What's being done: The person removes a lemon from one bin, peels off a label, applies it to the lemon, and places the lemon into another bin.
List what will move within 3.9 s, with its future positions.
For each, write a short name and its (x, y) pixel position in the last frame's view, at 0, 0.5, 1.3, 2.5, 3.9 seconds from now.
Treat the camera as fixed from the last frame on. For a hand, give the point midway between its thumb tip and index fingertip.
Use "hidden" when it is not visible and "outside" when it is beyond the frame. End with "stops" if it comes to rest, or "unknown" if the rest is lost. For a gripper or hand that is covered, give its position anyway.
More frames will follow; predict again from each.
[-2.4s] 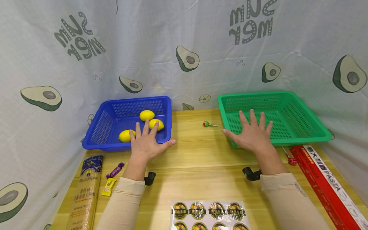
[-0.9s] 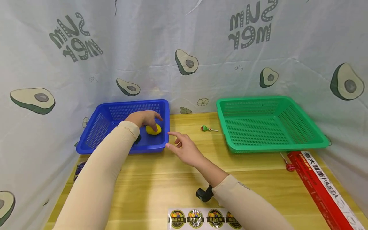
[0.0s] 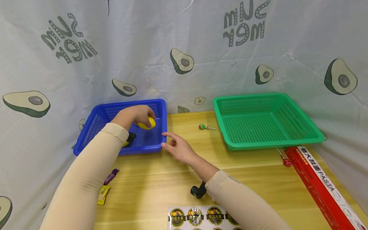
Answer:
yellow lemon: (147, 123) (148, 127) (193, 162) (191, 151) (191, 151)
white sheet of round labels: (205, 222) (205, 222) (205, 222) (187, 208) (187, 201)
round black and gold label: (231, 218) (231, 218) (231, 218) (210, 194) (208, 182)
round black and gold label: (215, 215) (215, 215) (215, 215) (194, 197) (193, 191)
left hand: (160, 123) (160, 127) (204, 163) (195, 188) (206, 195)
right hand: (168, 139) (168, 139) (224, 177) (213, 196) (218, 179)

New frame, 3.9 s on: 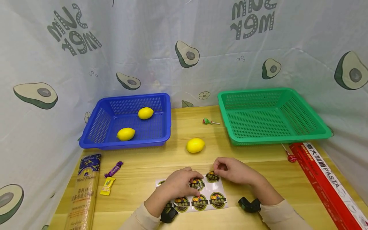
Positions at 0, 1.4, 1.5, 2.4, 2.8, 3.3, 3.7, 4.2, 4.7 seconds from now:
yellow lemon: (195, 145) (195, 145) (195, 145) (195, 145) (195, 145) (195, 145) (195, 145) (196, 145) (198, 138)
round black and gold label: (212, 176) (202, 160) (201, 158) (196, 144) (196, 144) (196, 145) (195, 145) (195, 145) (199, 138)
left hand: (210, 188) (205, 165) (205, 162) (200, 149) (200, 150) (199, 149) (199, 149) (198, 148) (202, 143)
right hand: (222, 174) (212, 159) (210, 156) (202, 139) (201, 140) (201, 140) (201, 140) (202, 140) (211, 134)

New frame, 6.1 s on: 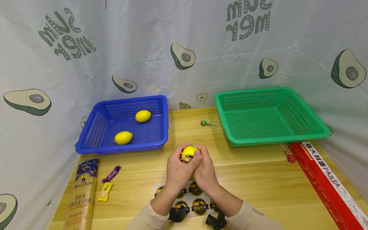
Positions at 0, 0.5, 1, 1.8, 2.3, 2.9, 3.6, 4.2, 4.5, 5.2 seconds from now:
yellow lemon: (189, 154) (191, 158) (188, 161) (199, 153) (199, 160) (198, 158) (199, 156) (230, 127) (241, 125) (247, 129)
round black and gold label: (187, 158) (189, 165) (188, 161) (200, 152) (199, 161) (198, 159) (199, 156) (232, 127) (246, 125) (253, 128)
left hand: (204, 150) (196, 149) (188, 147) (200, 146) (204, 157) (206, 161) (207, 158) (236, 130) (250, 126) (258, 127)
right hand: (200, 151) (197, 152) (198, 151) (210, 144) (206, 146) (253, 147) (281, 136) stops

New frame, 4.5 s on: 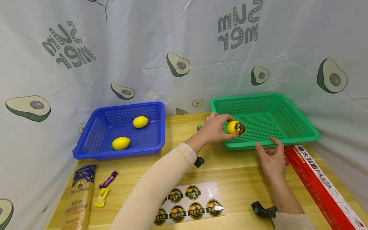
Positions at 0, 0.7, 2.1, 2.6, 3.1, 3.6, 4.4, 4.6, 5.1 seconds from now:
yellow lemon: (235, 128) (241, 133) (232, 139) stops
yellow lemon: (121, 143) (121, 143) (121, 143) (121, 143) (121, 143) (120, 142) (114, 135) (115, 139) (139, 172)
round black and gold label: (240, 128) (246, 132) (227, 136) stops
left hand: (243, 129) (251, 130) (138, 139) (127, 139) (128, 141) (128, 143) (123, 135) (125, 139) (149, 172)
right hand: (273, 140) (273, 140) (171, 148) (160, 139) (160, 140) (160, 140) (159, 140) (160, 140) (164, 138)

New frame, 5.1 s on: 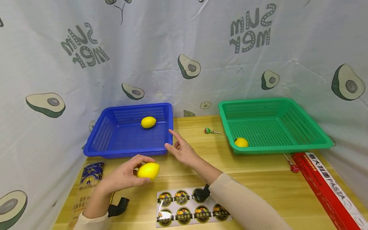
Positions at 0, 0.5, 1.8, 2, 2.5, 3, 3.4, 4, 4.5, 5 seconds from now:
yellow lemon: (148, 171) (170, 182) (196, 167) stops
round black and gold label: (198, 195) (198, 195) (198, 195) (198, 195) (198, 195) (202, 194) (203, 194) (204, 189) (203, 190) (201, 177)
left hand: (158, 172) (180, 183) (203, 168) (203, 169) (196, 170) (199, 198) (199, 199) (199, 199) (208, 188) (204, 180)
right hand: (173, 138) (201, 157) (205, 197) (206, 196) (206, 195) (209, 193) (209, 192) (213, 186) (212, 187) (213, 180)

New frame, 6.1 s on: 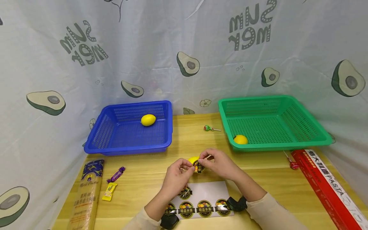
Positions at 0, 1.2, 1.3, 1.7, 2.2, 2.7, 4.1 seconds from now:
yellow lemon: (195, 164) (195, 164) (195, 164) (195, 164) (197, 160) (197, 146) (197, 152)
round black and gold label: (198, 167) (196, 165) (196, 165) (196, 165) (194, 160) (195, 147) (197, 154)
left hand: (201, 170) (198, 168) (198, 168) (198, 167) (198, 163) (200, 146) (199, 155)
right hand: (206, 163) (200, 159) (201, 159) (202, 159) (202, 154) (209, 141) (206, 148)

